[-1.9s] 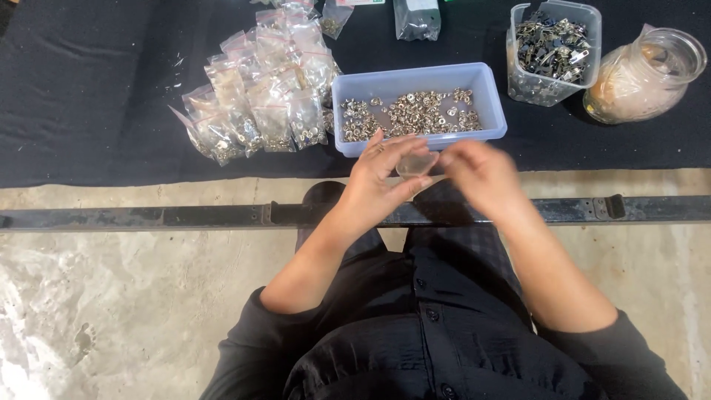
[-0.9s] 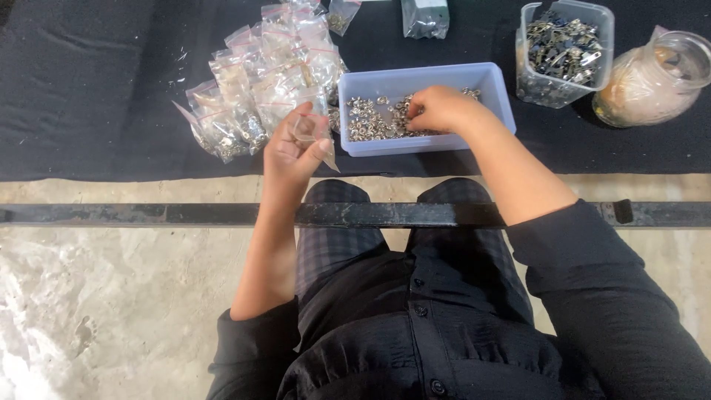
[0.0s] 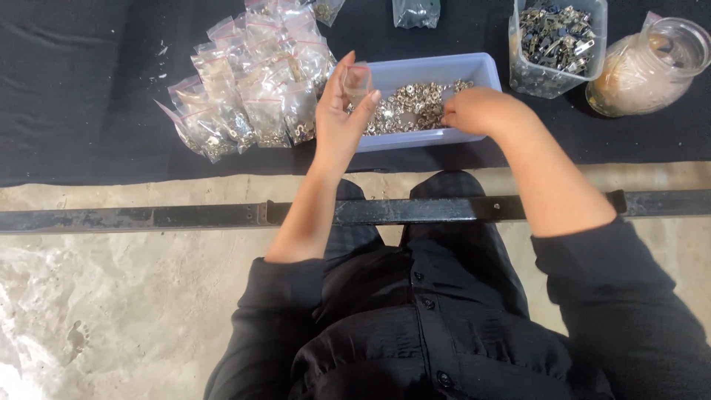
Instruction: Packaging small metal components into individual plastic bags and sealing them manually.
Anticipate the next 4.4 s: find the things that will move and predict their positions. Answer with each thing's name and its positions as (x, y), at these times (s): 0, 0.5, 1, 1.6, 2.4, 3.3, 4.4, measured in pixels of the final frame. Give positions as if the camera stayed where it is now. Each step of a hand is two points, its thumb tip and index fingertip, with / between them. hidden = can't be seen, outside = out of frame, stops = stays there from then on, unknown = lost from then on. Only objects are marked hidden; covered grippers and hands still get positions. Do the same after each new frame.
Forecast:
small clear zip bag: (357, 86) (363, 89) (368, 74) (405, 90) (405, 91) (368, 61) (397, 87)
left hand: (375, 93)/(351, 56) (381, 97)/(356, 59) (384, 83)/(360, 42) (414, 107)/(406, 67) (417, 104)/(407, 70) (385, 71)/(364, 34) (409, 102)/(399, 66)
right hand: (447, 116)/(452, 126) (436, 132)/(425, 115) (440, 127)/(434, 122) (441, 98)/(434, 87) (420, 75)/(409, 74) (406, 114)/(394, 119) (408, 75)/(397, 63)

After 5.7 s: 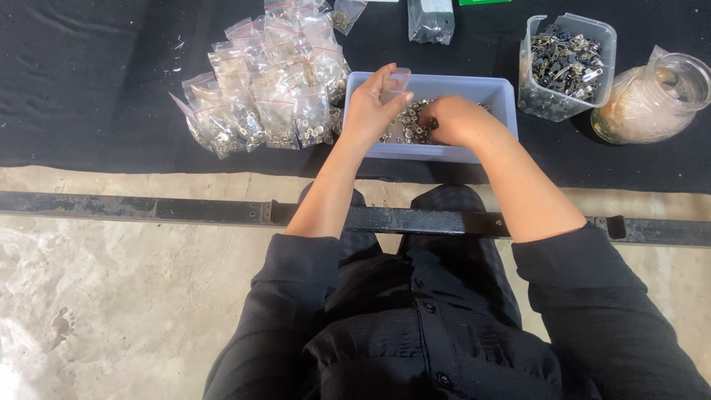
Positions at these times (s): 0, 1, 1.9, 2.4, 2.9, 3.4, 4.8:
small clear zip bag: (396, 86) (399, 88) (406, 99) (405, 99) (405, 94) (418, 84) (407, 91)
left hand: (409, 94)/(394, 64) (412, 96)/(397, 65) (420, 111)/(411, 79) (419, 110)/(411, 85) (409, 96)/(406, 61) (416, 112)/(417, 102) (399, 93)/(405, 87)
right hand: (437, 135)/(418, 126) (437, 138)/(428, 136) (421, 86)/(409, 81) (420, 83)/(405, 83) (417, 93)/(419, 99) (437, 74)/(435, 73) (438, 124)/(434, 117)

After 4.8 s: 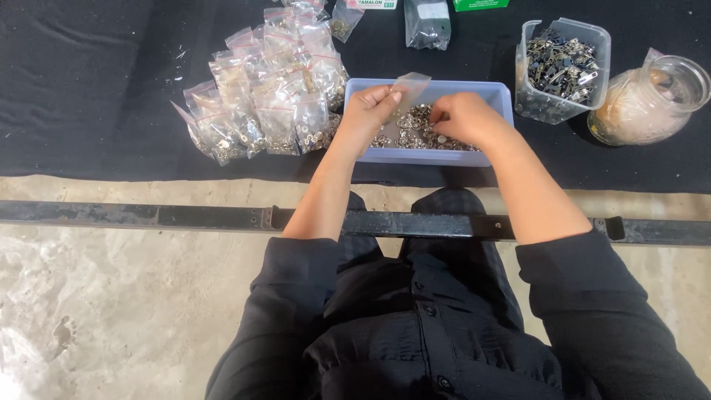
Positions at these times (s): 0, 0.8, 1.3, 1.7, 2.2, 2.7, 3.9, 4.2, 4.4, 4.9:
small clear zip bag: (405, 94) (407, 107) (409, 109) (416, 103) (418, 109) (397, 83) (358, 21) (350, 28) stops
left hand: (398, 97)/(403, 91) (404, 106)/(412, 106) (405, 110)/(409, 118) (405, 108)/(413, 109) (399, 106)/(413, 89) (398, 78)/(403, 71) (349, 18)/(360, 11) (328, 26)/(342, 16) (324, 36)/(337, 16) (351, 12)/outside
right hand: (437, 127)/(432, 121) (446, 102)/(440, 94) (433, 93)/(415, 90) (445, 89)/(425, 90) (437, 90)/(432, 93) (475, 108)/(478, 75) (519, 166)/(527, 146) stops

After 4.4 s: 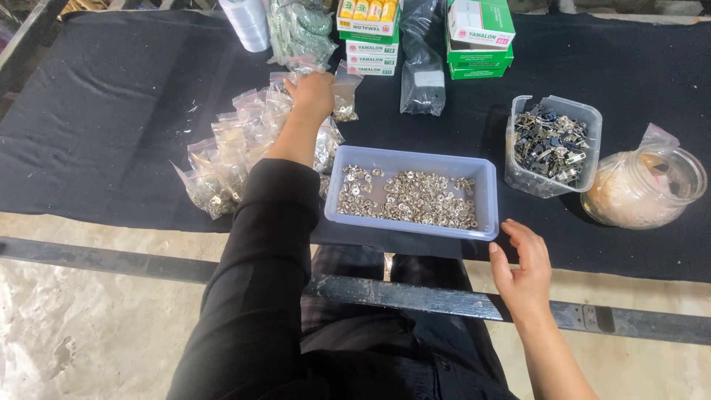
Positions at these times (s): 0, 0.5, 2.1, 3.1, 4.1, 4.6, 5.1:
small clear zip bag: hidden hidden hidden hidden (398, 272) (408, 290) (399, 298)
left hand: (319, 102)/(334, 84) (336, 91)/(339, 52) (345, 248)/(321, 213) (343, 244)/(313, 211) (427, 294)/(403, 234) (421, 304)/(424, 257) (414, 308)/(422, 263)
right hand: (494, 247)/(503, 227) (492, 245)/(502, 226) (658, 158)/(693, 160) unknown

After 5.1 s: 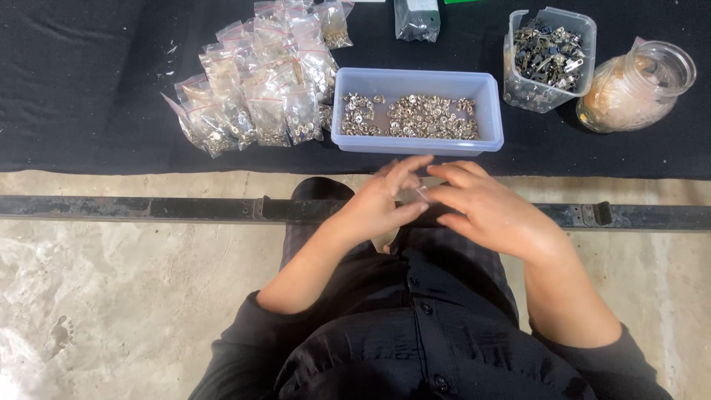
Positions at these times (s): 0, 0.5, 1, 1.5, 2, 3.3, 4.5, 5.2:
small clear zip bag: (411, 194) (418, 181) (399, 218) (394, 249) (396, 226) (386, 76) (397, 102) (365, 70)
left hand: (424, 205)/(431, 158) (430, 206)/(423, 146) (414, 234)/(435, 187) (402, 264)/(427, 239) (401, 245)/(420, 225) (401, 89)/(385, 53) (409, 116)/(405, 93) (380, 75)/(362, 45)
right hand: (435, 220)/(424, 200) (417, 193)/(422, 197) (415, 214)/(416, 221) (417, 257)/(407, 261) (418, 242)/(406, 246) (436, 126)/(433, 123) (415, 92)/(403, 89) (411, 121)/(406, 115)

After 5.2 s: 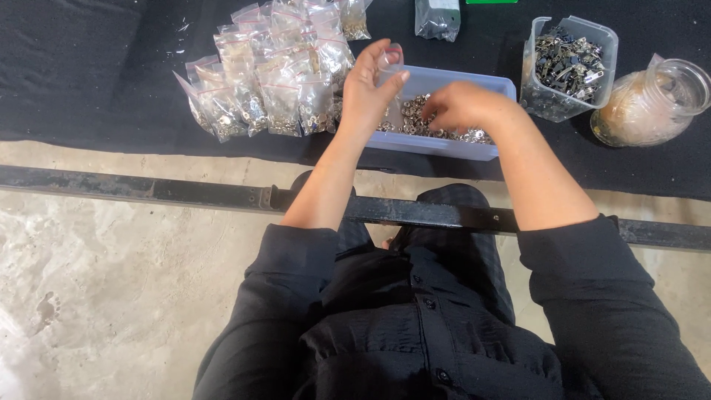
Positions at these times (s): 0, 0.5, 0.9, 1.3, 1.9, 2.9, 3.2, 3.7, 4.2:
small clear zip bag: (389, 67) (352, 44) (364, 55) (390, 70) (390, 77) (405, 96) stops
pinch of small silver metal fasteners: hidden hidden hidden hidden hidden hidden (439, 96) (428, 80) (417, 79)
left hand: (405, 73)/(388, 41) (370, 51)/(347, 19) (382, 64)/(361, 29) (405, 83)/(392, 49) (405, 85)/(391, 53) (413, 115)/(409, 77) (419, 115)/(413, 75) (420, 114)/(416, 83) (417, 112)/(414, 82)
right hand: (429, 123)/(424, 116) (387, 109)/(375, 106) (407, 119)/(405, 121) (463, 130)/(464, 143) (438, 123)/(424, 124) (447, 108)/(444, 98) (442, 93)/(440, 81) (429, 74)/(428, 65) (421, 80)/(415, 71)

